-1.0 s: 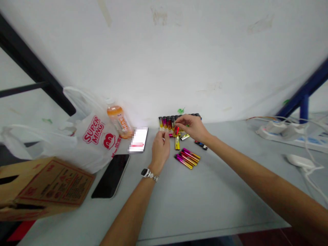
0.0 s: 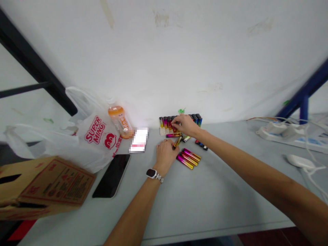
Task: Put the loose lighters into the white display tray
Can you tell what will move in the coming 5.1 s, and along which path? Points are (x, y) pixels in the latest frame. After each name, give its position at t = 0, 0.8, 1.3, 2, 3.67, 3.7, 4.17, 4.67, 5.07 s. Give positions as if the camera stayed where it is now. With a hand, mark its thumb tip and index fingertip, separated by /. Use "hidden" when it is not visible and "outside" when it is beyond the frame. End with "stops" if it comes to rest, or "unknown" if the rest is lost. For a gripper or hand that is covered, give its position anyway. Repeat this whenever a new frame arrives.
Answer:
gold lighter: (178, 142) (181, 137) (183, 139) (179, 142) (178, 144) (178, 144) (179, 143) (178, 140) (172, 125)
left hand: (177, 146)/(175, 146) (181, 136)/(179, 137) (186, 144)/(187, 140) (185, 138)/(181, 150) (175, 134)/(179, 150) stops
right hand: (174, 124)/(172, 127) (185, 134)/(185, 138) (183, 141)/(183, 140) (186, 146)/(182, 140) (185, 141)/(183, 150) (185, 141)/(183, 150) (184, 142)/(182, 144) (180, 136)/(180, 133) (169, 122)/(168, 121)

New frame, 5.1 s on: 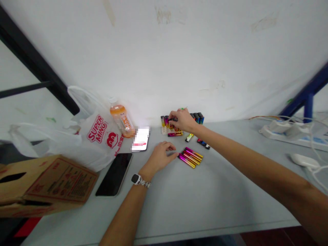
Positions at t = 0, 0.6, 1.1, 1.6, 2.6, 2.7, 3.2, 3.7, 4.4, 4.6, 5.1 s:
magenta and gold lighter: (175, 135) (175, 135) (175, 135) (175, 137) (173, 146) (173, 146) (172, 147) (172, 146) (174, 137) (169, 126) (167, 123)
left hand: (175, 151)/(173, 150) (178, 154)/(176, 153) (177, 153)/(176, 153) (169, 144)/(170, 147) (178, 143)/(177, 151) (178, 142)/(176, 151) (180, 142)/(176, 153) (178, 142)/(176, 151) (171, 139)/(172, 133) (168, 140)/(165, 136) (181, 148)/(175, 148)
right hand: (171, 121)/(170, 120) (170, 121)/(171, 121) (171, 123)/(170, 121) (174, 138)/(175, 136) (187, 145)/(183, 144) (187, 146)/(183, 145) (185, 146)/(182, 148) (184, 147)/(182, 148) (173, 136)/(174, 137) (169, 125)/(168, 122) (166, 121)/(167, 121)

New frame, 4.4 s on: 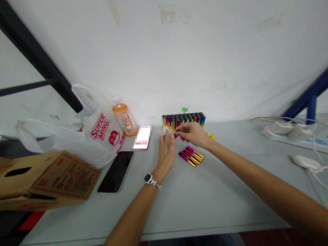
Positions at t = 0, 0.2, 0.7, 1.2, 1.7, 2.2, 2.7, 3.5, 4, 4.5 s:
magenta and gold lighter: (176, 135) (171, 125) (169, 122) stops
gold lighter: (192, 136) (192, 136) (192, 136) (192, 136) (193, 137) (195, 138) (186, 138) (182, 141) (181, 141) (186, 140)
magenta and gold lighter: (187, 159) (187, 159) (187, 159) (187, 159) (189, 160) (193, 153) (182, 153) hidden hidden hidden
red and gold lighter: (192, 156) (192, 156) (192, 156) (192, 156) (192, 156) (192, 150) (184, 149) stops
left hand: (172, 138)/(174, 132) (170, 139)/(167, 135) (182, 147)/(176, 147) (183, 148)/(177, 148) (188, 150)/(182, 142) (193, 151)/(193, 147) (182, 127)/(188, 133) (177, 134)/(182, 146) (177, 136)/(181, 147) unknown
right hand: (175, 135)/(176, 136) (171, 123)/(170, 121) (168, 120)/(168, 120) (167, 119)/(168, 120) (179, 124)/(174, 121) (196, 139)/(190, 139) (183, 137)/(179, 138) (185, 140)/(184, 142) (183, 142)/(182, 143) (183, 142)/(182, 138)

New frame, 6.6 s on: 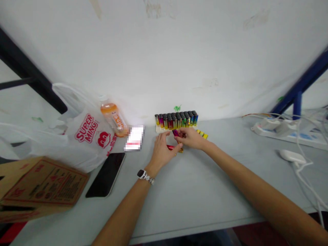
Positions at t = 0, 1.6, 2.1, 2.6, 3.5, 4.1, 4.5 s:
magenta and gold lighter: (176, 135) (167, 141) (167, 141) (164, 142) (155, 122) stops
magenta and gold lighter: hidden hidden hidden hidden (164, 152) (164, 151) (162, 142)
left hand: (180, 144)/(172, 133) (163, 132)/(171, 146) (164, 136)/(170, 146) (153, 131)/(166, 145) (167, 154)/(161, 148) (164, 155)/(160, 151) (165, 138)/(162, 140)
right hand: (176, 139)/(180, 140) (174, 146)/(175, 151) (174, 146)/(174, 151) (165, 140)/(164, 137) (153, 117)/(152, 117) (154, 118)/(155, 119) (156, 123)/(154, 119)

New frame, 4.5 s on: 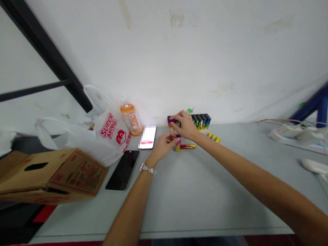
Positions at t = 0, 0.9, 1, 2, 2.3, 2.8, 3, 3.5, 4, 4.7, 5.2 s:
magenta and gold lighter: (178, 142) (185, 143) (184, 143) (184, 143) (183, 145) (172, 123) (172, 123) (171, 124) (172, 124) (177, 124) (177, 124)
left hand: (181, 138)/(178, 140) (182, 134)/(185, 148) (182, 135)/(185, 148) (180, 135)/(182, 147) (177, 133)/(185, 146) (186, 148)/(183, 146) (186, 149)/(184, 145) (185, 149)/(184, 146) (182, 148)/(182, 148) (190, 137)/(188, 142) (187, 141)/(186, 149)
right hand: (172, 123)/(170, 120) (190, 138)/(188, 148) (190, 138)/(188, 148) (187, 141)/(185, 144) (184, 141)/(184, 138) (171, 121)/(171, 120) (170, 122)/(170, 121) (168, 121)/(167, 121) (170, 124)/(169, 119) (190, 138)/(190, 144) (189, 140)/(190, 147)

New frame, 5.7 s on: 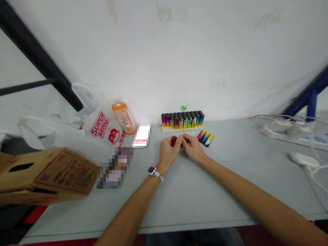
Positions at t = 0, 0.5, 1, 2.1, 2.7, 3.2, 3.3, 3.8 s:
red and gold lighter: (173, 141) (173, 141) (175, 140) (163, 122) (163, 123) stops
bunch of multicolored yellow lighters: (206, 138) (206, 138) (206, 138) (206, 138) (206, 138) (206, 138) (206, 137) (191, 140)
left hand: (181, 136)/(176, 148) (179, 138)/(176, 146) (172, 135)/(179, 143) (173, 141)/(173, 150) (174, 142)/(174, 150) (182, 144)/(179, 146) (188, 147)/(185, 142) (194, 154)/(191, 136)
right hand: (179, 137)/(180, 145) (179, 138)/(179, 144) (173, 137)/(176, 142) (162, 120)/(161, 122) (161, 122)/(161, 122) (196, 135)/(193, 130) (202, 137)/(198, 132) (186, 147)/(184, 136)

